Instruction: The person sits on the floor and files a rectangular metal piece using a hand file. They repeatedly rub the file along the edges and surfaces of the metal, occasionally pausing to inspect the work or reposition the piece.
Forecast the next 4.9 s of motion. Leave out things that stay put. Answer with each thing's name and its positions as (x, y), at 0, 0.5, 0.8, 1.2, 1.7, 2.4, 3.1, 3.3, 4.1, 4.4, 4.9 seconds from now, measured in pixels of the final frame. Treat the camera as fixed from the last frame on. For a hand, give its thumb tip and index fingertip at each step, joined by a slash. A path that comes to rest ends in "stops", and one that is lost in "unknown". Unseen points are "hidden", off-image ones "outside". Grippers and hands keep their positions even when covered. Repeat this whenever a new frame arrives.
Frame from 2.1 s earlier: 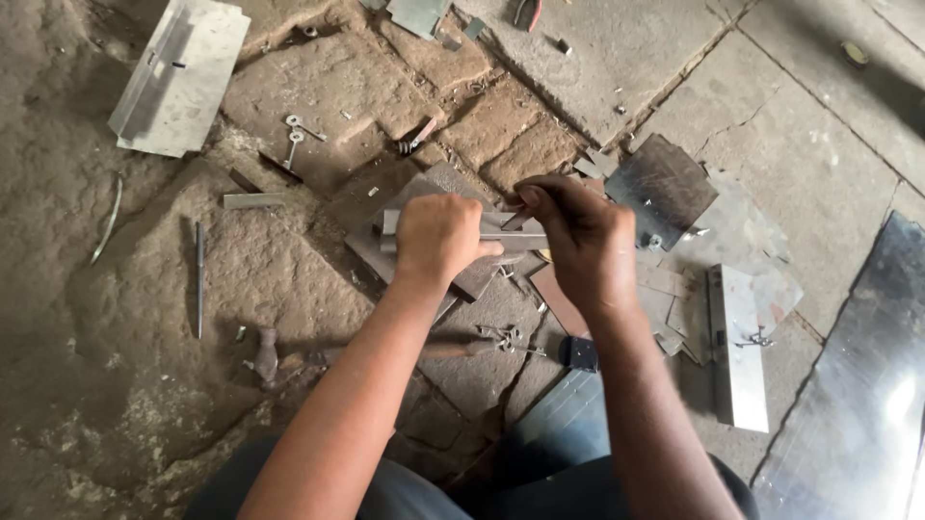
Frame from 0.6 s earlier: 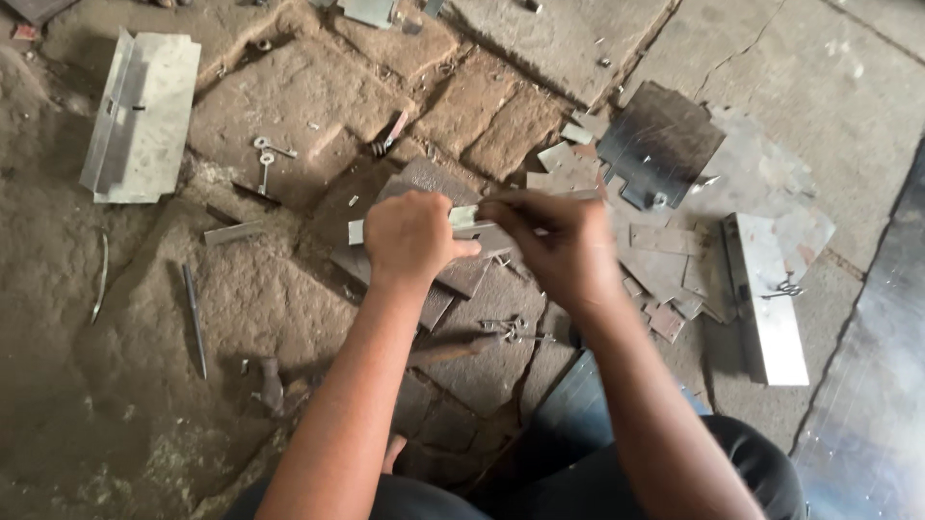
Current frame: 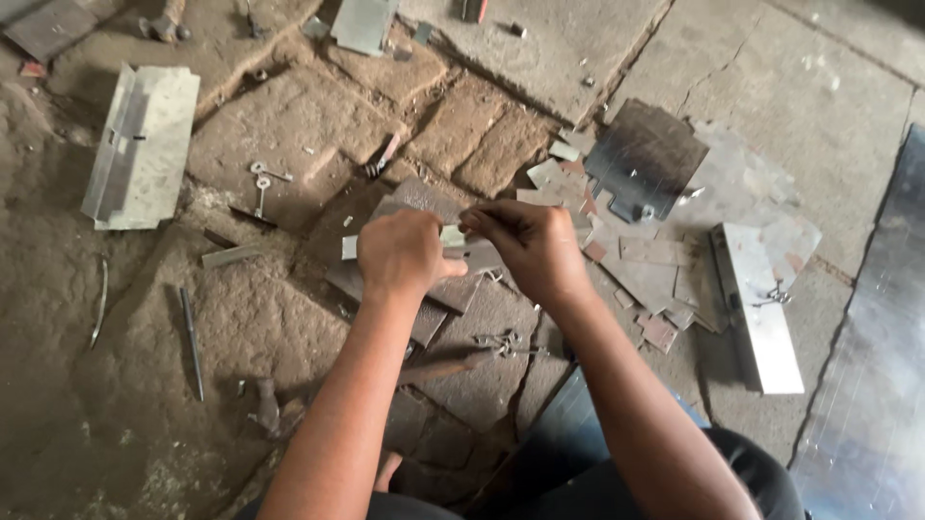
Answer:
thin hand file: (467, 231) (470, 241) (479, 248) (479, 248) (479, 247) (470, 244) (462, 248) (471, 245) (472, 245) (478, 244) (481, 254)
right hand: (475, 232)/(473, 219) (483, 243)/(481, 230) (491, 240)/(484, 231) (492, 243)/(490, 230) (487, 241)/(484, 228) (475, 241)/(473, 231) (468, 245)/(469, 230) (474, 242)/(473, 228) (482, 246)/(482, 232) (489, 247)/(489, 232) (493, 250)/(493, 236)

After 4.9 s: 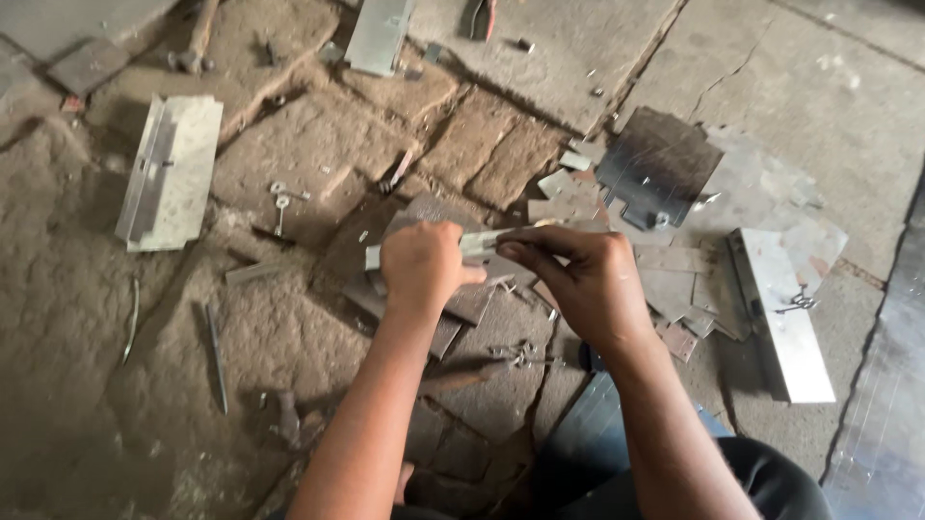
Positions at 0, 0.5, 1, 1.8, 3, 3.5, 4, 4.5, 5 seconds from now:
long folded sheet-metal piece with slot: (486, 250) (487, 254) (488, 258) (485, 259) (493, 265) stops
thin hand file: (497, 244) (487, 243) (489, 247) (501, 254) (498, 262) (499, 259) (499, 256) (497, 254) (491, 262)
right hand: (509, 240)/(508, 227) (491, 242)/(489, 229) (501, 242)/(499, 232) (513, 254)/(513, 241) (506, 262)/(509, 250) (505, 245)/(504, 236) (506, 248)/(502, 241) (510, 239)/(508, 236) (499, 255)/(501, 243)

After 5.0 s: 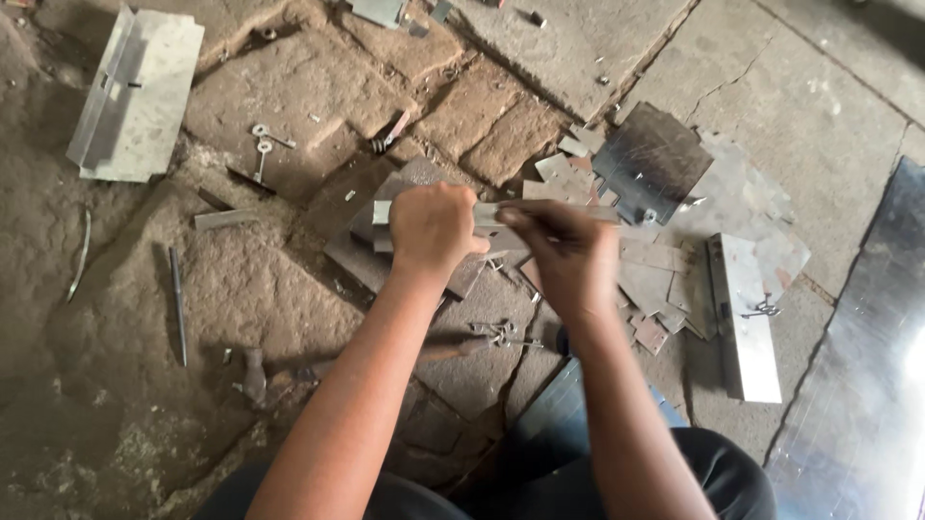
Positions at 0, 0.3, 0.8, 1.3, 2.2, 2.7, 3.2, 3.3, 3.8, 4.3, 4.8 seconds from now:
thin hand file: (500, 215) (501, 213) (521, 226) (525, 233) (537, 216) (525, 218) stops
right hand: (511, 208)/(512, 198) (514, 207)/(514, 200) (536, 229)/(541, 214) (539, 229)/(538, 214) (547, 214)/(545, 203) (530, 216)/(527, 205) (527, 207)/(525, 196) (531, 206)/(527, 197) (534, 211)/(532, 200) (534, 216)/(532, 205) (528, 219)/(526, 211)

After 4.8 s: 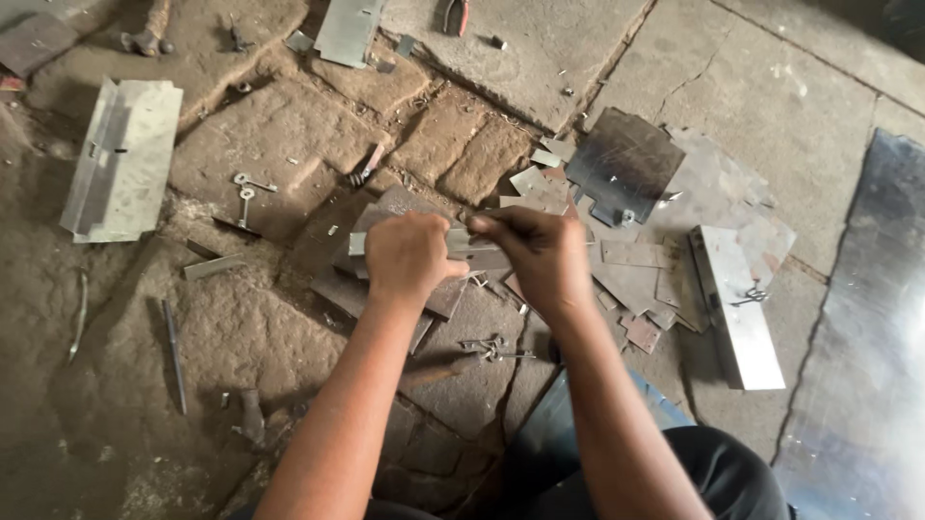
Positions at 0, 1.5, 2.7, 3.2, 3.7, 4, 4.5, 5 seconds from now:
right hand: (481, 233)/(480, 225) (491, 243)/(492, 233) (483, 244)/(482, 232) (477, 238)/(480, 228) (487, 235)/(486, 229) (484, 224)/(487, 215) (497, 235)/(501, 228) (492, 241)/(493, 228)

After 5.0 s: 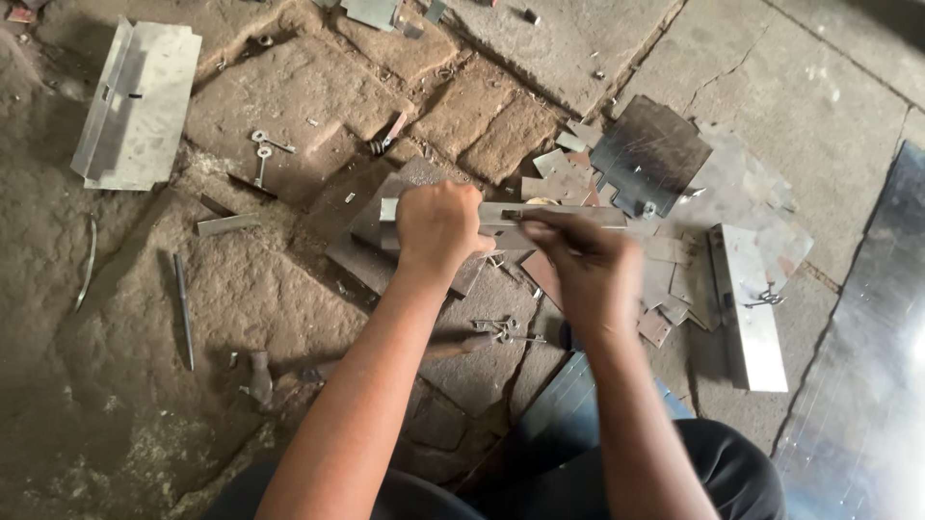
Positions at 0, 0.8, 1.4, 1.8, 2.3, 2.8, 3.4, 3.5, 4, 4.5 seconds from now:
right hand: (533, 219)/(533, 207) (524, 201)/(521, 194) (529, 199)/(527, 194) (520, 201)/(517, 202) (529, 209)/(526, 199) (535, 211)/(533, 205) (539, 213)/(538, 202) (538, 217)/(537, 205) (534, 218)/(532, 207) (524, 207)/(521, 199)

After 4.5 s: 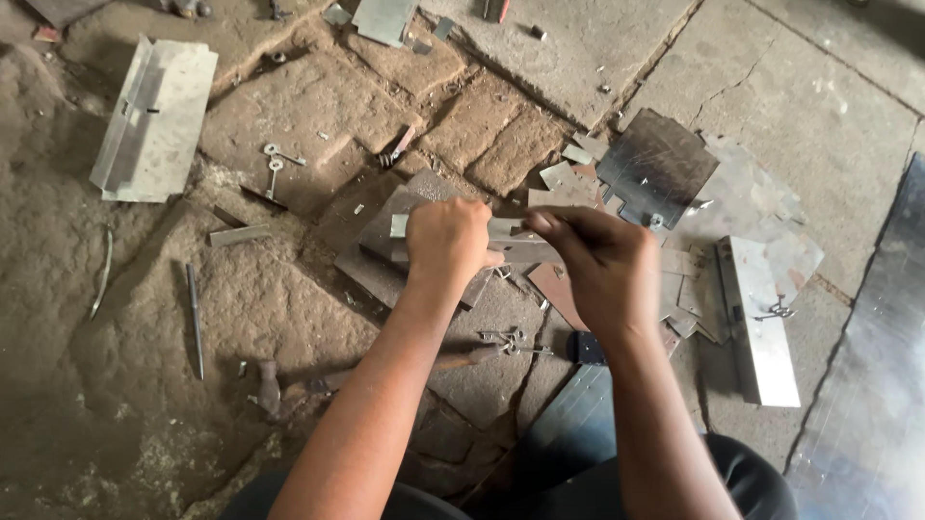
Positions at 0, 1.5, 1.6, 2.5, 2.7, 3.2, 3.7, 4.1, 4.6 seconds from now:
right hand: (531, 223)/(528, 214) (558, 231)/(557, 222) (552, 230)/(550, 222) (534, 221)/(534, 219) (530, 218)/(530, 209) (539, 210)/(537, 207) stops

